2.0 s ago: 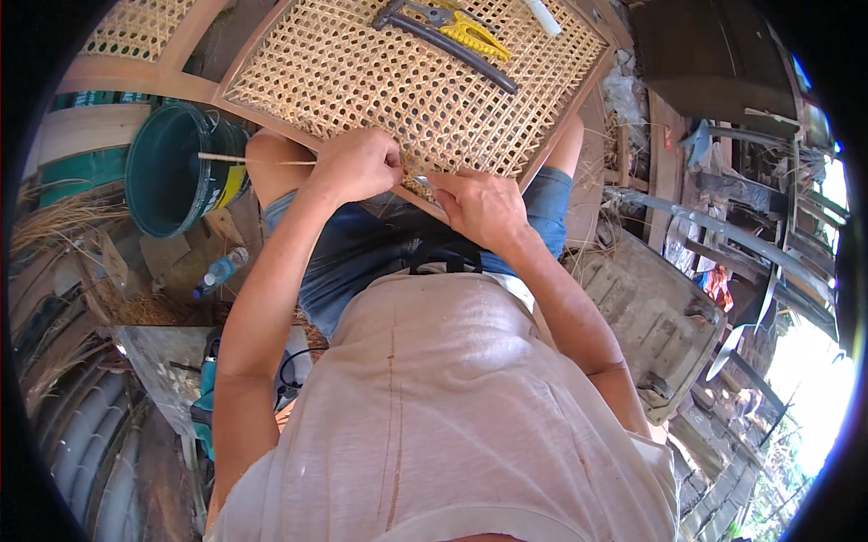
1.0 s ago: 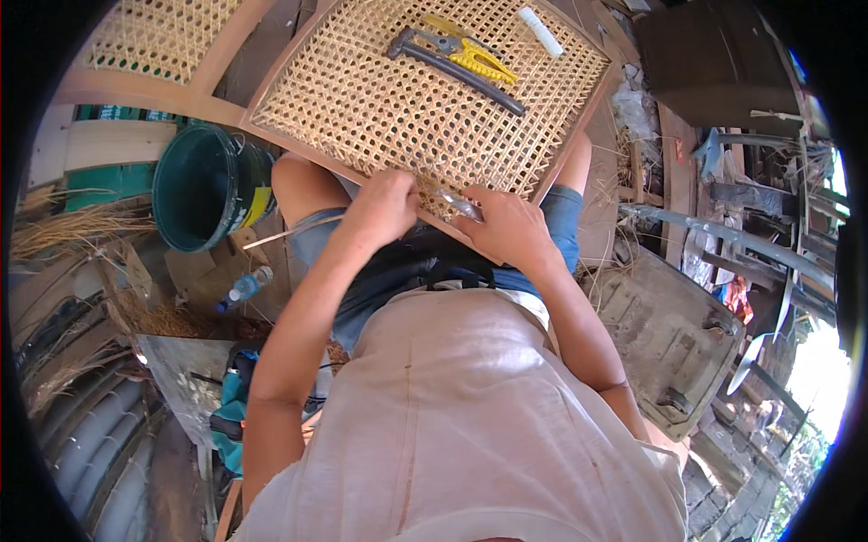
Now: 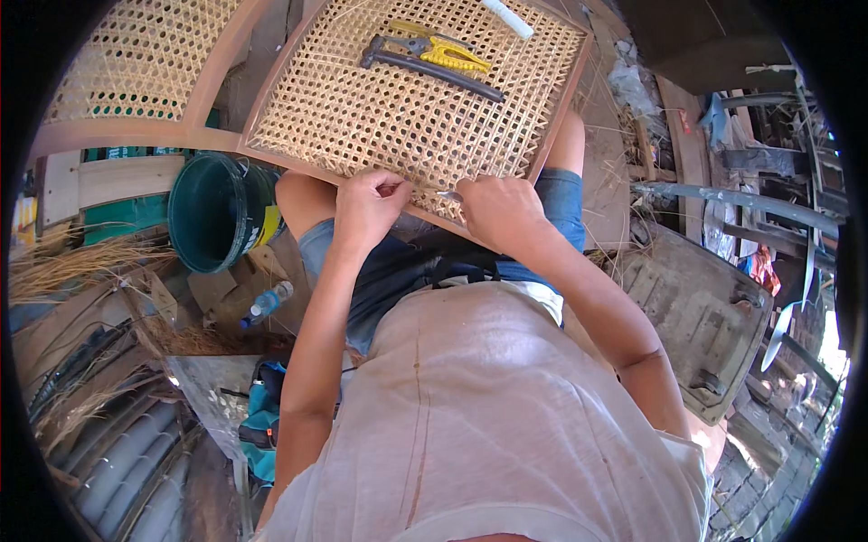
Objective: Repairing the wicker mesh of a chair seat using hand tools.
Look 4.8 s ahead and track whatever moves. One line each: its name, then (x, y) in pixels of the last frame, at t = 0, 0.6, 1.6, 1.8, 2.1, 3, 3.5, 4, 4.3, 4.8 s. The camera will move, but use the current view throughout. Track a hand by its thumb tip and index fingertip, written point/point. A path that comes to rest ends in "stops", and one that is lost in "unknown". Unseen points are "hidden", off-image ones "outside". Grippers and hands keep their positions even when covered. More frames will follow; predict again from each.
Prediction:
small metal knife: (452, 196) (445, 187) (496, 163) (432, 192) (469, 191) (500, 175) (549, 157) (431, 162) (445, 149) (470, 149)
left hand: (410, 185)/(405, 183) (408, 183)/(401, 183) (428, 196)/(424, 190) (424, 199)/(423, 193) (407, 210)/(403, 206) (370, 220)/(372, 222) (395, 198)/(393, 203) (395, 200)/(395, 207) (347, 164)/(347, 166) (334, 136)/(331, 123)
right hand: (470, 203)/(471, 197) (460, 199)/(461, 198) (479, 180)/(499, 176) (431, 209)/(447, 190) (487, 197)/(486, 186) (496, 187)/(490, 179) (536, 161)/(532, 158) (433, 168)/(426, 151) (448, 127)/(439, 114) (428, 34)/(426, 28)

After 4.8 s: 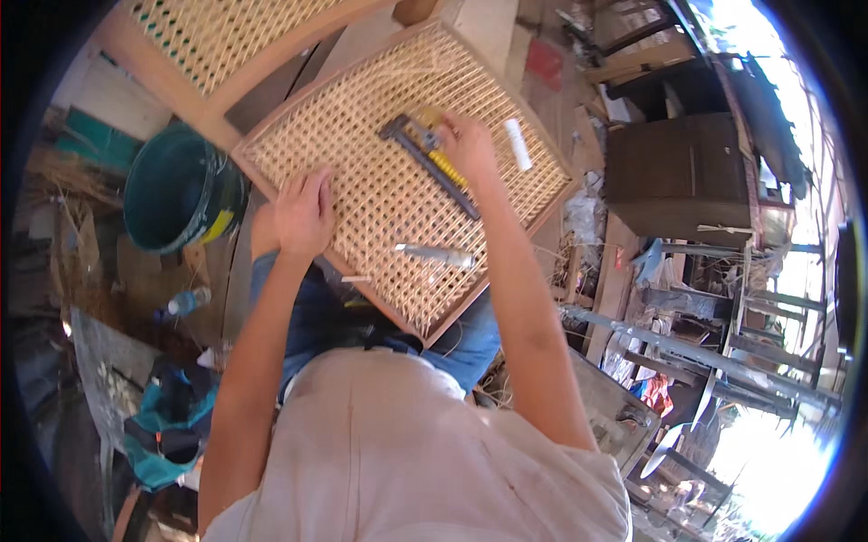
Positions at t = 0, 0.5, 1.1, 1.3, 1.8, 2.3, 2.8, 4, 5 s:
awl with amber handle: (433, 118) (417, 247) (400, 245) (373, 275) (380, 293) (377, 289) (323, 283) (363, 279) (357, 279)
dark metal hammer: (429, 165) (429, 165) (429, 165) (429, 165) (429, 165) (429, 165) (418, 153) (443, 315) (413, 278)
left hand: (324, 185)/(327, 172) (325, 182)/(333, 172) (325, 182)/(333, 173) (327, 181)/(334, 171) (328, 180)/(335, 171) (357, 286)/(365, 243) (333, 286)/(331, 269) (368, 287)/(366, 272) (364, 291)/(365, 267)
right hand: (446, 129)/(447, 121) (413, 221)/(416, 233) (377, 225)/(381, 261) (341, 257)/(355, 276) (336, 282)/(366, 290) (361, 293)/(366, 276) (423, 174)/(433, 158) (457, 346)/(465, 304) (445, 303)/(443, 263)

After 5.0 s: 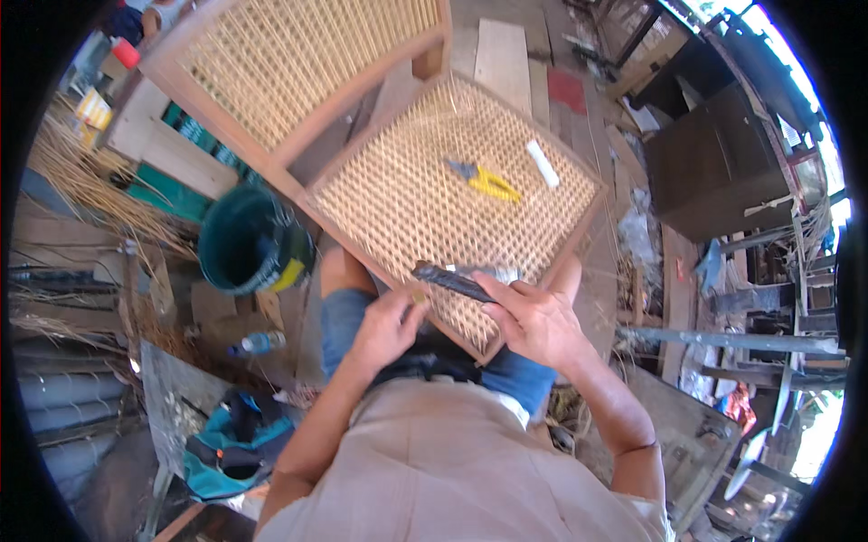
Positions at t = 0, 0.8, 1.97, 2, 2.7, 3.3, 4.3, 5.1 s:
awl with amber handle: (418, 294) hidden (436, 301) (435, 303) (434, 302) (424, 295) stops
dark metal hammer: (464, 286) (493, 222) stops
thin cane strip: hidden hidden (421, 299) (422, 301) (420, 281) (426, 280) (425, 280) (414, 279)
left hand: (426, 308)/(425, 287) (422, 230)/(411, 200) (411, 301)/(412, 299) (412, 302)/(414, 301) (416, 281)/(418, 282) (419, 280)/(422, 279) (418, 283)/(421, 282) (407, 279)/(409, 277)
right hand: (494, 305)/(488, 269) (412, 292)/(405, 287) (437, 300)/(430, 290) (434, 303)/(427, 293) (438, 306)/(440, 296) (437, 302)/(442, 292) (440, 308)/(441, 296) (435, 308)/(434, 295)

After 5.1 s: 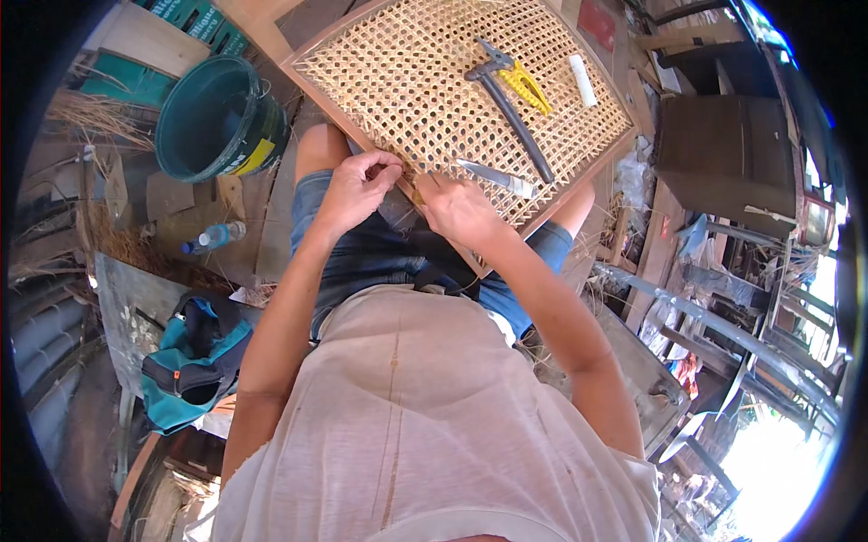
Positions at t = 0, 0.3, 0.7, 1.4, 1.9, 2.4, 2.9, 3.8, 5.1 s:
small metal knife: (498, 178) (498, 178) (498, 178) (498, 178) (498, 178) (498, 178) (498, 178) (511, 188) (476, 202)
awl with amber handle: (418, 195) (418, 186) (468, 195) (470, 196) (486, 202) (496, 200) (547, 113) (518, 79) (518, 79)
thin cane strip: (406, 168) (404, 155) (423, 191) (421, 191) (425, 191) (419, 187) (428, 187) (449, 186) (463, 195)
left hand: (398, 168)/(400, 166) (403, 155)/(404, 152) (417, 191)/(415, 186) (414, 193)/(407, 187) (419, 192)/(409, 185) (417, 189)/(405, 178) (412, 193)/(407, 183) (449, 149)/(462, 151) (445, 187)/(433, 186)
right hand: (426, 205)/(428, 190) (427, 200)/(427, 189) (469, 204)/(469, 193) (475, 207)/(469, 196) (487, 207)/(480, 200) (494, 205)/(491, 200) (547, 132)/(542, 111) (520, 217)/(519, 193) (481, 213)/(481, 210)

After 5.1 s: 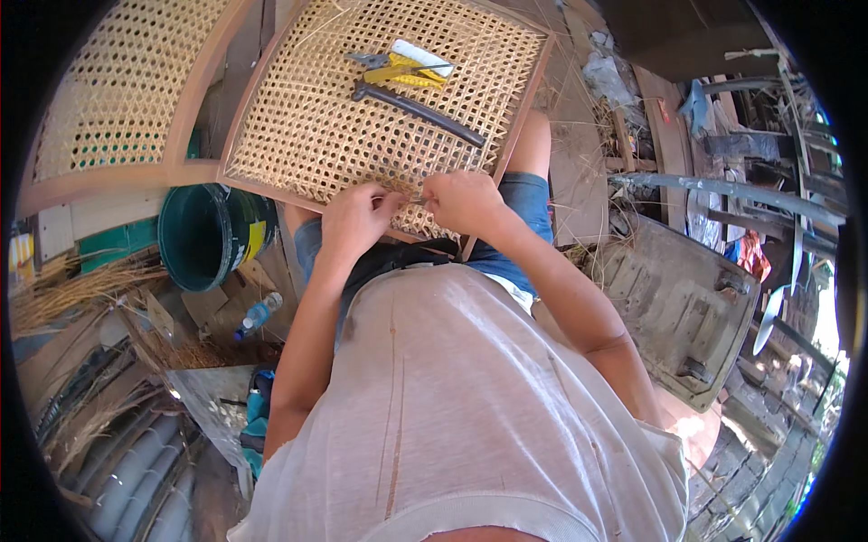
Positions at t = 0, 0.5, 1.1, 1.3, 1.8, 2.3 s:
small metal knife: (422, 199) (409, 189) (431, 172) (451, 149) (483, 135) (433, 197)
thin cane strip: (407, 201) (395, 204) (419, 182) hidden hidden hidden
left hand: (392, 200)/(384, 203) (404, 209)/(396, 206) (394, 209)/(391, 203) (393, 210)/(390, 205) (434, 174)/(440, 175) (396, 191)/(390, 190)
right hand: (434, 205)/(436, 201) (430, 207)/(436, 202) (430, 186)/(429, 176) (467, 171)/(460, 159) (464, 159)/(460, 154) (452, 210)/(452, 203)

